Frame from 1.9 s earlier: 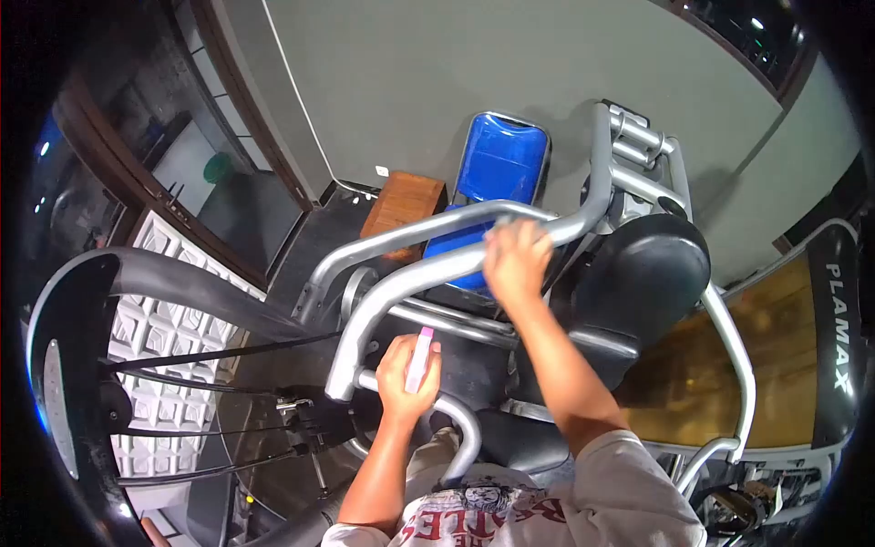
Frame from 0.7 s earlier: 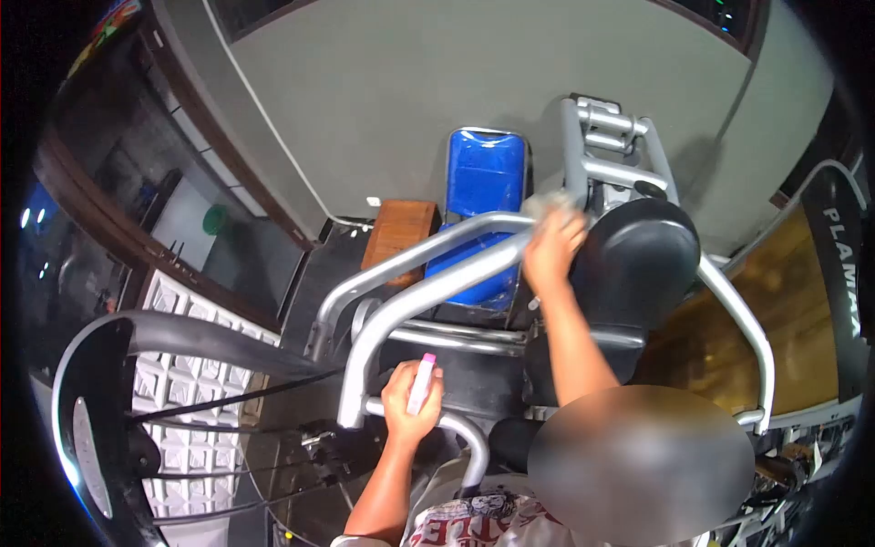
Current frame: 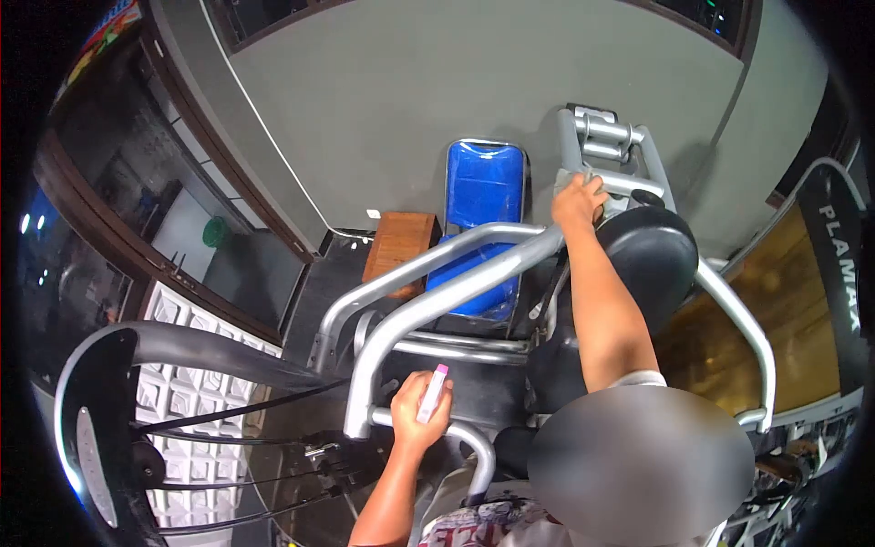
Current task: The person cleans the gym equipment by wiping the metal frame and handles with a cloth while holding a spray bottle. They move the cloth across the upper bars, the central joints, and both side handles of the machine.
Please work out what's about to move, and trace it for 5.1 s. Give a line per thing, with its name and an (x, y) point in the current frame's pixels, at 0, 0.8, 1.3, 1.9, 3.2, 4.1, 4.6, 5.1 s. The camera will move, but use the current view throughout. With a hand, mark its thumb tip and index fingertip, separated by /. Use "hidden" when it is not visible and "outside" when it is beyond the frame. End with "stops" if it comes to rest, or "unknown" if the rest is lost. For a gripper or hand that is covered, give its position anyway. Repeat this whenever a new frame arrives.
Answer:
grey cleaning cloth: (574, 182) (550, 206) (575, 186) (506, 285) (563, 257) (523, 273) (505, 268) (452, 265)
right hand: (566, 192)/(576, 182) (545, 221)/(548, 207) (568, 193)/(583, 182) (496, 298)/(503, 286) (562, 250)/(561, 252) (532, 261)/(527, 266) (506, 260)/(508, 253) (445, 284)/(452, 274)

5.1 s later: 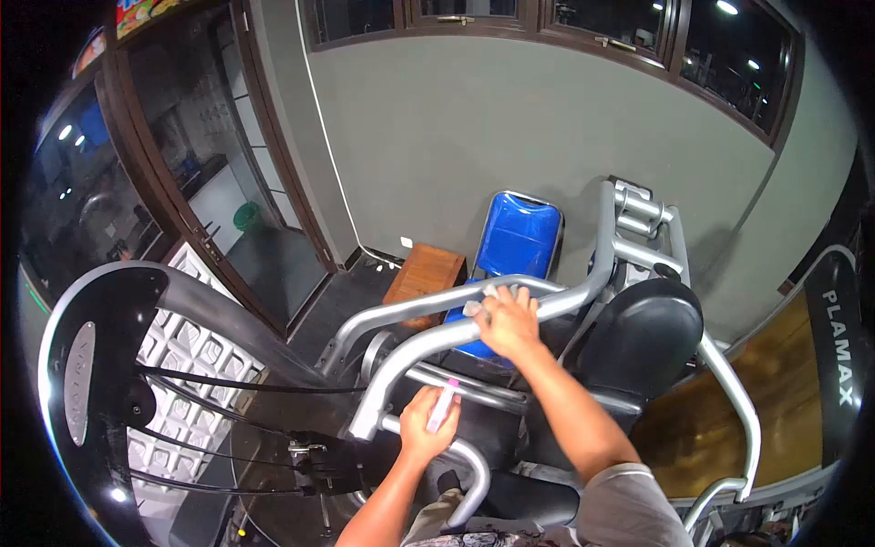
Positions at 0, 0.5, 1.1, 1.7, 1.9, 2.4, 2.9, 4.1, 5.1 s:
grey cleaning cloth: (489, 299) (494, 299) (452, 311) (520, 294) (544, 288) (568, 279) (560, 285) (554, 292) (544, 310)
right hand: (480, 314)/(487, 307) (488, 306)/(496, 305) (446, 319)/(453, 316) (511, 307)/(519, 300) (540, 305)/(547, 297) (552, 304)/(554, 294) (556, 303)/(554, 297) (535, 312)/(539, 297) (530, 326)/(546, 310)

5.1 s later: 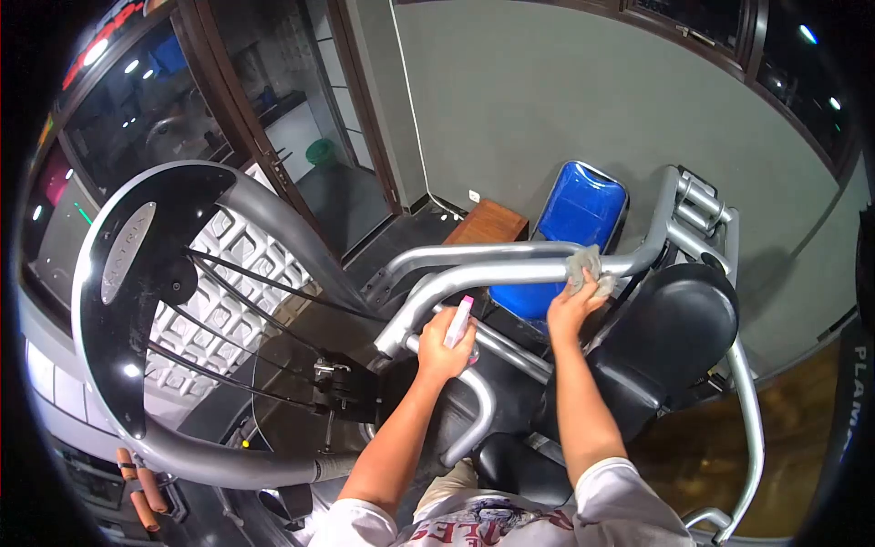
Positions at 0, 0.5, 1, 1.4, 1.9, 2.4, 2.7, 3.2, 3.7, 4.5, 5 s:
grey cleaning cloth: (587, 268) (625, 250) (518, 242) (605, 240) (621, 238) (510, 240) (610, 236) (632, 233) (541, 235) (626, 238) (525, 238)
right hand: (570, 281)/(589, 268) (605, 255)/(616, 246) (508, 258)/(517, 251) (587, 246)/(599, 246) (600, 246)/(615, 244) (501, 255)/(510, 249) (588, 247)/(604, 240) (611, 241)/(625, 234) (528, 251)/(541, 246) (606, 245)/(615, 245) (513, 255)/(519, 251)

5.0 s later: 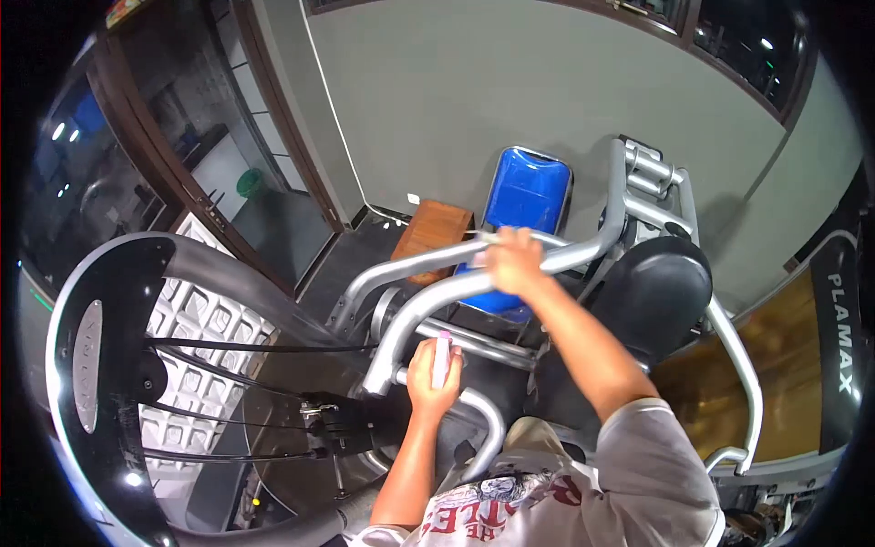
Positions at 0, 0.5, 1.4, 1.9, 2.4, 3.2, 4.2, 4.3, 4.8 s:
grey cleaning cloth: (491, 245) (449, 255) (434, 265) (474, 255) (477, 252) (400, 291) (353, 357) (363, 324) (372, 312)
left hand: (457, 351)/(450, 346) (454, 352)/(447, 344) (452, 356)/(447, 348) (453, 360)/(444, 346) (449, 360)/(441, 346) (449, 365)/(436, 348) stops
right hand: (483, 265)/(486, 259) (439, 271)/(447, 266) (431, 281)/(433, 276) (470, 268)/(467, 264) (466, 264)/(478, 264) (396, 299)/(403, 293) (375, 370)/(369, 369) (378, 342)/(375, 339) (389, 334)/(377, 329)

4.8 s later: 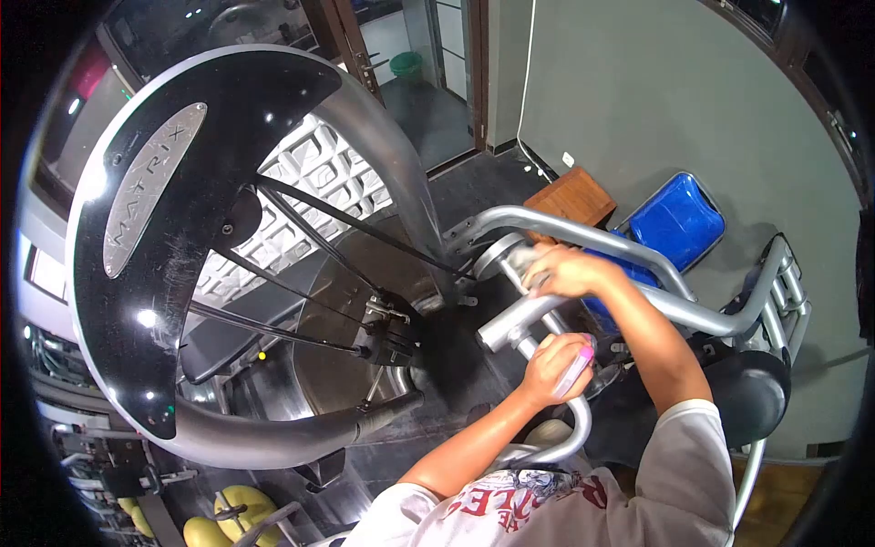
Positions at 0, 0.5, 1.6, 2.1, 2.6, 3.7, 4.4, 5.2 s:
spray bottle with pink nozzle: (573, 372) (572, 372) (567, 375) (555, 381) (522, 451) (381, 436) (362, 454) (329, 455)
grey cleaning cloth: (530, 267) (495, 312) (495, 321) (488, 318) (489, 329) (491, 335) (525, 290) (617, 264)
left hand: (584, 362)/(586, 349) (583, 365)/(587, 351) (582, 363)/(584, 349) (577, 362)/(572, 356) (555, 441)/(531, 434) (400, 424)/(380, 422) (384, 443)/(362, 439) (347, 445)/(329, 443)
right hand: (536, 298)/(526, 286) (505, 325)/(498, 310) (504, 336)/(492, 326) (495, 334)/(484, 327) (496, 343)/(490, 331) (496, 349)/(486, 339) (525, 308)/(520, 302) (605, 278)/(605, 267)

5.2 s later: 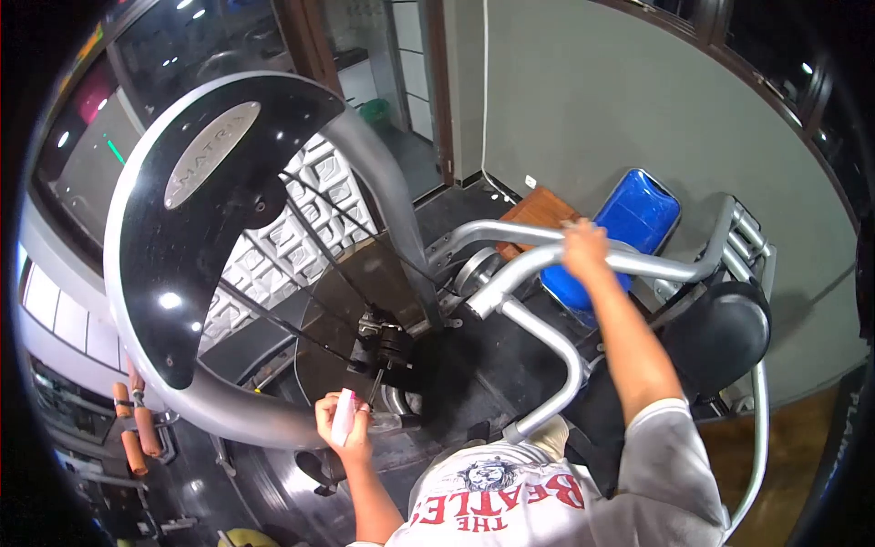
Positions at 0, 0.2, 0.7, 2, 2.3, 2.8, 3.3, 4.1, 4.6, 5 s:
spray bottle with pink nozzle: (344, 417) (385, 406) (384, 393) (392, 376) (397, 365) (397, 369) (376, 376) (375, 384) (366, 395) (369, 399)
grey cleaning cloth: (574, 230) (488, 267) (655, 246) (654, 247) (620, 244) (539, 245) (514, 254) (560, 228) (532, 233) (501, 295)
left hand: (361, 405)/(344, 403) (404, 395)/(386, 388) (405, 385)/(388, 377) (414, 368)/(394, 358) (422, 360)/(401, 347) (424, 363)/(402, 353) (401, 367)/(379, 355) (399, 377)/(380, 366) (390, 386)/(369, 375) (394, 392)/(374, 380)
right hand: (567, 242)/(565, 235) (491, 277)/(488, 274) (642, 257)/(642, 249) (639, 257)/(640, 248) (623, 264)/(616, 252) (552, 271)/(537, 259) (524, 278)/(511, 266) (556, 235)/(555, 230) (527, 255)/(521, 246) (519, 313)/(511, 310)

